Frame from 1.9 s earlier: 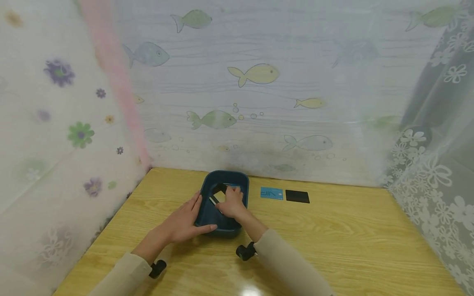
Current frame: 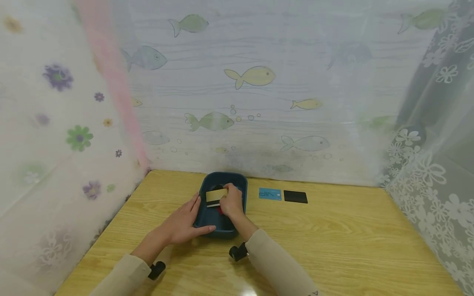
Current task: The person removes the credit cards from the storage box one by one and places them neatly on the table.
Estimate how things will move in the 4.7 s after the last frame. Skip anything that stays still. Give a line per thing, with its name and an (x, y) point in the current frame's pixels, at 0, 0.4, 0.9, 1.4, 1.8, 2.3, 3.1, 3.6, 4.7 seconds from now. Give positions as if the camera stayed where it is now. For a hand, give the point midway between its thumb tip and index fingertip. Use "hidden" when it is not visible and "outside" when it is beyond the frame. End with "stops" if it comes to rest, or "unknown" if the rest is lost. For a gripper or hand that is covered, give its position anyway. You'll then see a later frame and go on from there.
gold card with black stripe: (217, 197) (217, 194) (221, 198) (229, 201) (239, 200) (252, 199) (279, 205) (296, 207) (323, 202)
right hand: (223, 191) (223, 187) (226, 190) (234, 193) (243, 193) (257, 193) (284, 198) (302, 201) (330, 195)

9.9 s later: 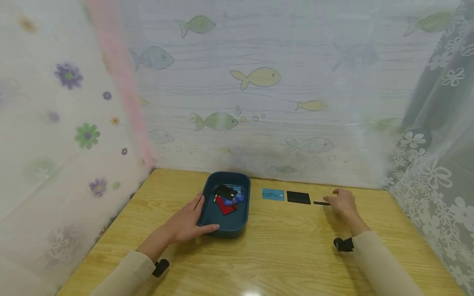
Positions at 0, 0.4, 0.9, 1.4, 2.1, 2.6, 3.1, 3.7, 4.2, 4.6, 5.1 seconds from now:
right hand: (327, 195) (326, 197) (311, 202) (292, 208) (266, 209) (253, 207) (241, 203) (230, 196) (223, 188) stops

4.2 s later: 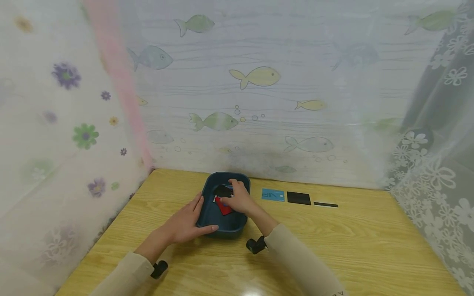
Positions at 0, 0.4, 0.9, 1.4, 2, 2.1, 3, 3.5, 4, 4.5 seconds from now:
right hand: (222, 189) (221, 189) (224, 192) (222, 199) (225, 192) (224, 191) (223, 185) (224, 184) (227, 188) (236, 190)

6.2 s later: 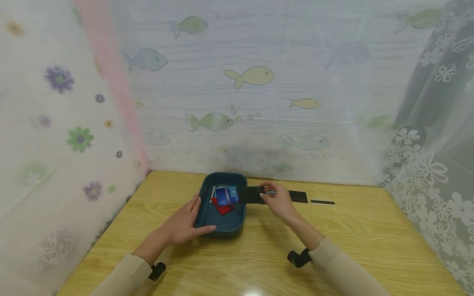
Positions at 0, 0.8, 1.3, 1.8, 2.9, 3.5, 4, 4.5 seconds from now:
black card with chip: (252, 195) (267, 204) (271, 208) stops
right hand: (258, 190) (275, 200) (278, 205) (276, 206) stops

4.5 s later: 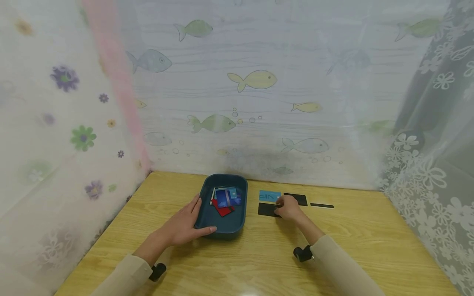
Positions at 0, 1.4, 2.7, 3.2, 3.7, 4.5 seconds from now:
right hand: (273, 207) (267, 208) (235, 203) (226, 200) (219, 200) (223, 196)

